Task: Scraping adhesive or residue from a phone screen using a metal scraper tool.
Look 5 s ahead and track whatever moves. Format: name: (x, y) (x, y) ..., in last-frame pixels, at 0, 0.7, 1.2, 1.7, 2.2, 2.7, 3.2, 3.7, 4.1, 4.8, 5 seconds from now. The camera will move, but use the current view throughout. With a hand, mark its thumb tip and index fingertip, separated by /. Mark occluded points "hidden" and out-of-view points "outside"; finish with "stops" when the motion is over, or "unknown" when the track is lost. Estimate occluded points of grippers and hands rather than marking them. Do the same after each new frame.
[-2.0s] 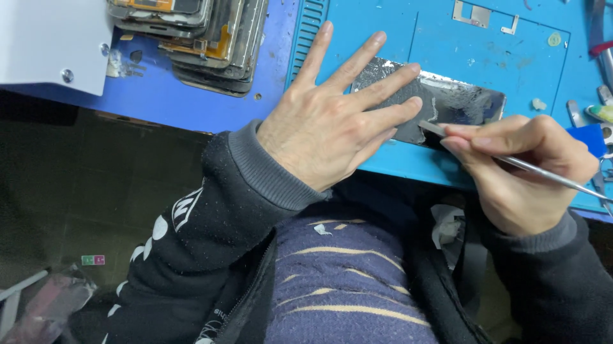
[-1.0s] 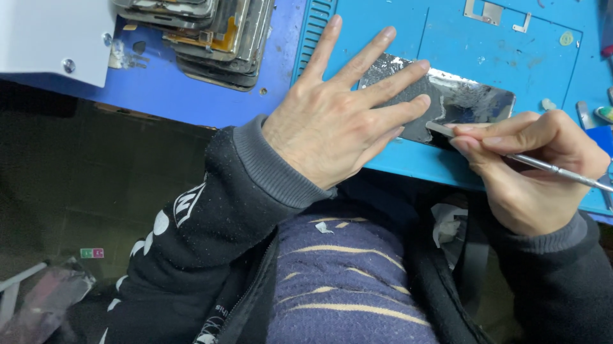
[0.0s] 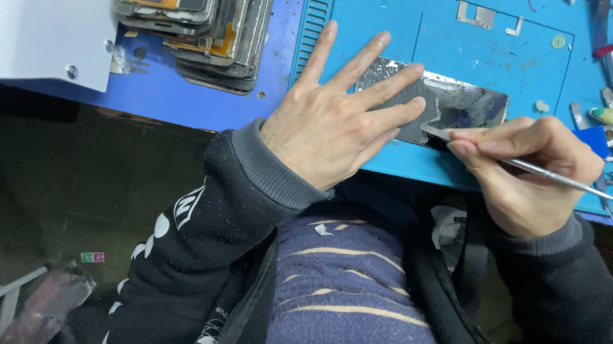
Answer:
metal scraper tool: (532, 168) (548, 162) (532, 173) (536, 178) (531, 178) (534, 172) (540, 177) (538, 176) (532, 180) (528, 176) (522, 176)
right hand: (463, 140)/(500, 152) (489, 140)/(531, 144) (461, 147)/(499, 156) (470, 147)/(510, 161) (459, 149)/(497, 159) (465, 147)/(508, 162) (472, 151)/(514, 164) (469, 152)/(507, 167) (462, 151)/(501, 161) (460, 152)/(494, 166) (449, 154)/(484, 166)

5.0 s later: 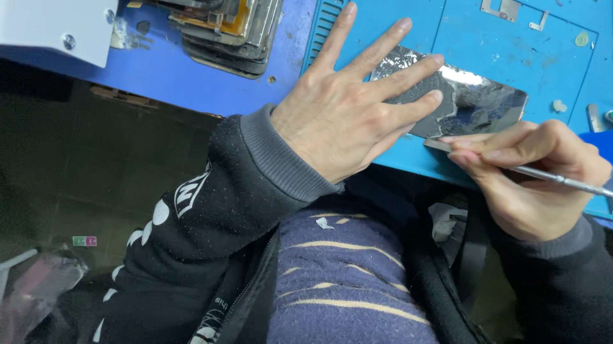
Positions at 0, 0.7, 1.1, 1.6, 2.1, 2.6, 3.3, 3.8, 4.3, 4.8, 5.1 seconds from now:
metal scraper tool: (538, 174) (549, 171) (550, 169) (545, 175) (547, 176) (543, 173) (547, 179) (544, 177) (551, 180) (586, 180) (583, 180)
left hand: (408, 132)/(429, 94) (409, 132)/(429, 95) (407, 131)/(430, 97) (407, 132)/(430, 98) (403, 134)/(428, 100) (403, 134)/(428, 101) (404, 135)/(426, 100) (405, 132)/(431, 98) (406, 135)/(436, 98) (424, 130)/(462, 92) (431, 127)/(468, 92)
right hand: (462, 149)/(499, 163) (478, 146)/(513, 161) (480, 140)/(519, 162) (476, 148)/(510, 157) (477, 147)/(515, 163) (472, 146)/(512, 159) (478, 149)/(510, 164) (470, 145)/(509, 157) (476, 149)/(511, 168) (499, 147)/(521, 159) (491, 148)/(517, 158)

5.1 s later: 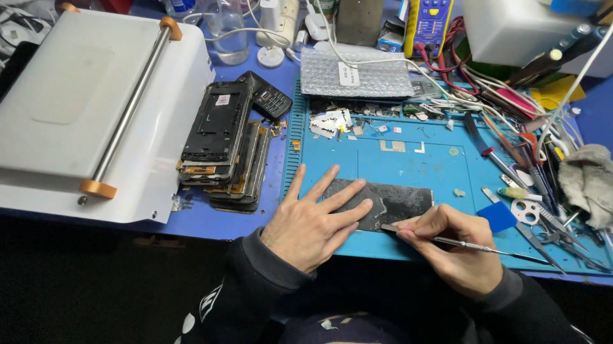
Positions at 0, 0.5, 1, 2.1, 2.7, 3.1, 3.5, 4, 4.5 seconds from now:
metal scraper tool: (466, 245) (493, 215) (513, 228) (457, 226) (461, 237) (446, 242) (448, 242) (445, 243) (456, 236)
left hand: (355, 229)/(369, 205) (355, 228)/(368, 203) (351, 226)/(363, 200) (352, 231)/(362, 205) (349, 231)/(356, 207) (347, 231)/(353, 212) (346, 232)/(356, 211) (350, 233)/(354, 213) (349, 228)/(362, 206)
right hand: (406, 235)/(422, 238) (430, 217)/(454, 202) (466, 212)/(499, 212) (421, 223)/(443, 220) (427, 232)/(437, 238) (407, 235)/(425, 232) (410, 236)/(429, 234) (406, 237)/(424, 237) (406, 234)/(414, 234)

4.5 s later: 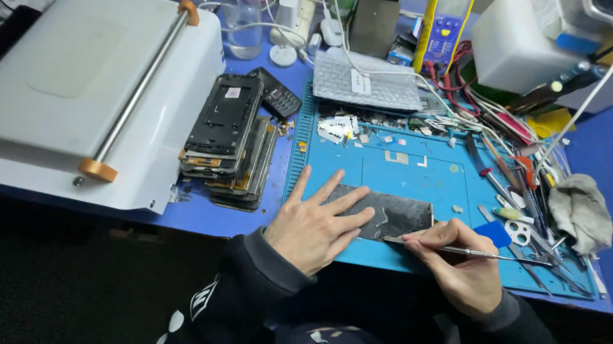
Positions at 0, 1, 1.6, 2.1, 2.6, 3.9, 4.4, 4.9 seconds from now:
metal scraper tool: (466, 251) (468, 249) (460, 252) (468, 254) (461, 251) (453, 252) stops
left hand: (356, 235)/(370, 213) (360, 229)/(374, 207) (360, 230)/(374, 207) (360, 230)/(374, 208) (356, 230)/(372, 206) (350, 230)/(358, 210) stops

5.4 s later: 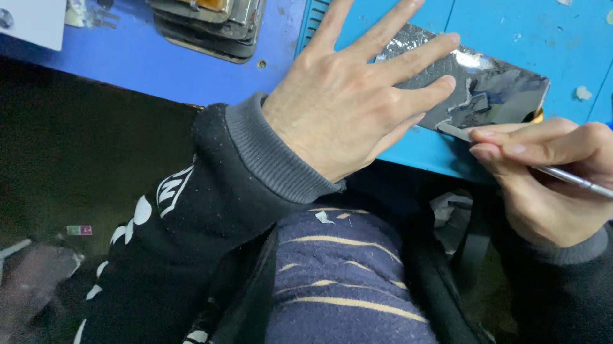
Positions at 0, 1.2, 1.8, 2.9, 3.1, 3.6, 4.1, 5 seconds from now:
metal scraper tool: (565, 176) (558, 177) (560, 178) (560, 181) (564, 181) (587, 166) (561, 163) (564, 167)
right hand: (486, 144)/(528, 157) (481, 145)/(522, 158) (480, 146)/(519, 158) (482, 149)/(522, 164) (484, 151)/(523, 169) (519, 139)/(530, 151) (487, 138)/(525, 149) (486, 141)/(527, 150)

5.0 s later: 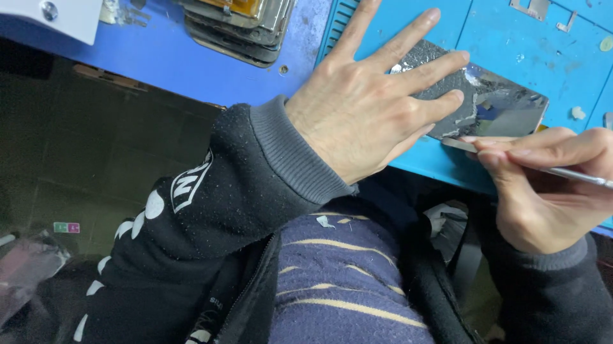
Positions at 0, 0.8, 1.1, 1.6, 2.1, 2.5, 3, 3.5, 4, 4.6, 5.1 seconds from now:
metal scraper tool: (565, 173) (560, 177) (562, 181) (557, 182) (555, 181) (568, 179) (570, 178) (580, 184) (565, 174) (555, 179) (560, 176)
left hand: (427, 129)/(445, 95) (425, 130)/(442, 95) (426, 130)/(443, 96) (426, 132)/(444, 96) (427, 131)/(450, 94) (432, 129)/(466, 88) (453, 117)/(490, 82) (450, 123)/(486, 90) (421, 126)/(458, 89) (429, 126)/(452, 86) (428, 122)/(451, 85)
right hand: (493, 148)/(530, 157) (491, 148)/(527, 165) (492, 153)/(527, 167) (488, 147)/(526, 163) (485, 143)/(518, 163) (491, 145)/(524, 164) (486, 147)/(509, 151) (491, 154)/(517, 163) (483, 140)/(514, 151) (479, 142)/(514, 152) (484, 139)/(516, 158)

